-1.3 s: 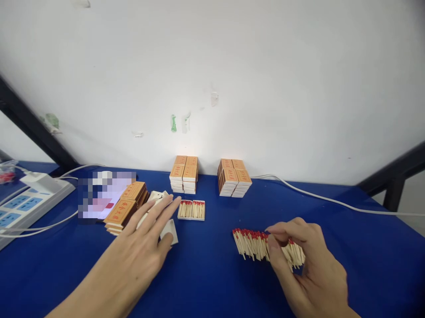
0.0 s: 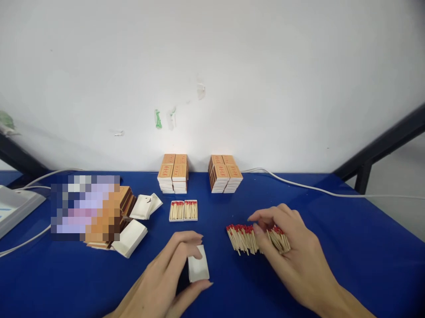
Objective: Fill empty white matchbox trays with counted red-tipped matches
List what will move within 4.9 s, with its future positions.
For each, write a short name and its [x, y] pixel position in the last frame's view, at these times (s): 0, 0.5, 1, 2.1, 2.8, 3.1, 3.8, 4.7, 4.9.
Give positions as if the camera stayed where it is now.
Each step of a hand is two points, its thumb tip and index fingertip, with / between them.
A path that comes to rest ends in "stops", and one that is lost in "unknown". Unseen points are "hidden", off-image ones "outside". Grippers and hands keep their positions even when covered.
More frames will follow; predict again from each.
empty white matchbox tray: [198, 264] [199, 266] [198, 264] [200, 265] [199, 265] [200, 265] [198, 268] [202, 273] [203, 274]
small bunch of red-tipped matches: hidden hidden hidden [229, 238] [226, 239] [225, 239] [225, 239] [216, 240] [217, 240]
left hand: [203, 273]/[199, 262] [203, 279]/[204, 245] [203, 280]/[206, 247] [204, 278]/[207, 247] [203, 277]/[207, 248] [202, 276]/[207, 247] [201, 277]/[209, 254] [202, 284]/[214, 259] [201, 285]/[214, 258]
right hand: [258, 223]/[253, 222] [242, 236]/[235, 230] [239, 233]/[232, 226] [236, 234]/[229, 221] [238, 235]/[228, 221] [236, 233]/[228, 220] [229, 228]/[231, 233] [227, 234]/[229, 245] [226, 233]/[230, 243]

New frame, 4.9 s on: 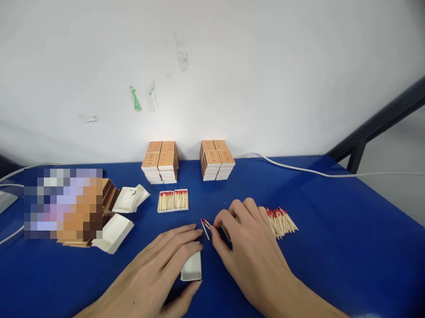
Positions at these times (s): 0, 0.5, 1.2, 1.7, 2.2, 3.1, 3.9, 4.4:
empty white matchbox tray: [191, 264] [198, 255] [198, 257] [188, 253] stops
small bunch of red-tipped matches: [207, 229] [206, 229] [207, 227] [207, 238] [208, 245] stops
left hand: [190, 274]/[202, 248] [194, 284]/[204, 237] [188, 268]/[204, 238] [182, 277]/[201, 237] [191, 300]/[207, 240] [185, 272]/[198, 246] [185, 269]/[201, 239] [184, 268]/[202, 240]
right hand: [216, 222]/[219, 231] [217, 223]/[219, 233] [215, 227]/[217, 236] [215, 239]/[218, 250] [218, 261]/[223, 249] [231, 223]/[225, 231] [220, 229]/[222, 233] [218, 234]/[220, 241]

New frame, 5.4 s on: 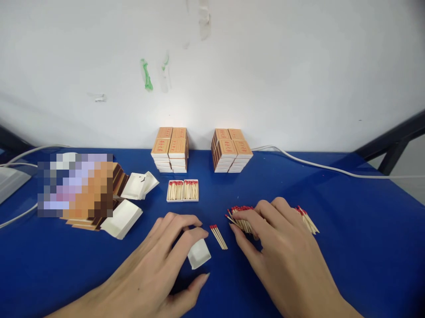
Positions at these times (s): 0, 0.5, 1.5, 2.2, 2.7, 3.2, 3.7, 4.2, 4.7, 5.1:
left hand: [194, 264]/[209, 237] [193, 267]/[213, 246] [195, 265]/[213, 239] [195, 262]/[208, 236] stops
right hand: [245, 218]/[237, 224] [232, 227]/[234, 242] [231, 226]/[233, 240] [241, 218]/[239, 220] [244, 216]/[239, 222] [240, 219]/[238, 230] [238, 226]/[238, 240] [248, 216]/[239, 220] [244, 217]/[240, 224] [238, 218]/[238, 227]

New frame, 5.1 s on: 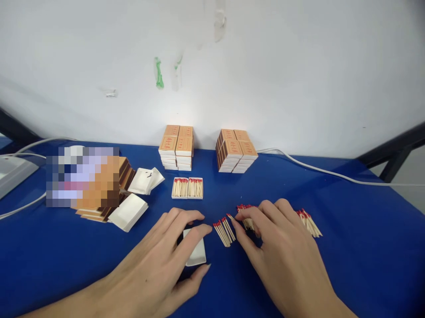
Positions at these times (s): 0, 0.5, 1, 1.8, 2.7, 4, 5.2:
left hand: [199, 257]/[212, 234] [197, 258]/[212, 245] [200, 263]/[220, 232] [201, 260]/[222, 228] [200, 258]/[216, 228] stops
right hand: [243, 215]/[242, 224] [247, 214]/[244, 218] [250, 213]/[244, 217] [247, 215]/[246, 225] [245, 219]/[243, 231] [243, 213]/[244, 222] [255, 214]/[249, 217]

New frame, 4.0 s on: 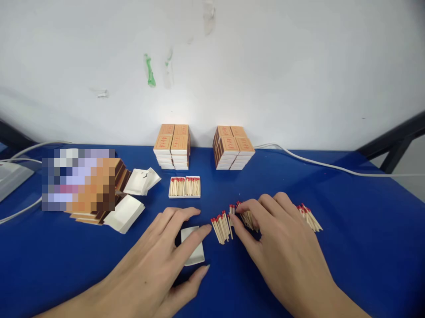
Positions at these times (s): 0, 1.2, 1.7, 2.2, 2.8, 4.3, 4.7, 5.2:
right hand: [241, 211]/[242, 220] [253, 211]/[246, 215] [253, 211]/[245, 211] [252, 210]/[246, 212] [250, 210]/[244, 211] [249, 210]/[245, 208] [247, 210]/[246, 220] [247, 207]/[247, 217]

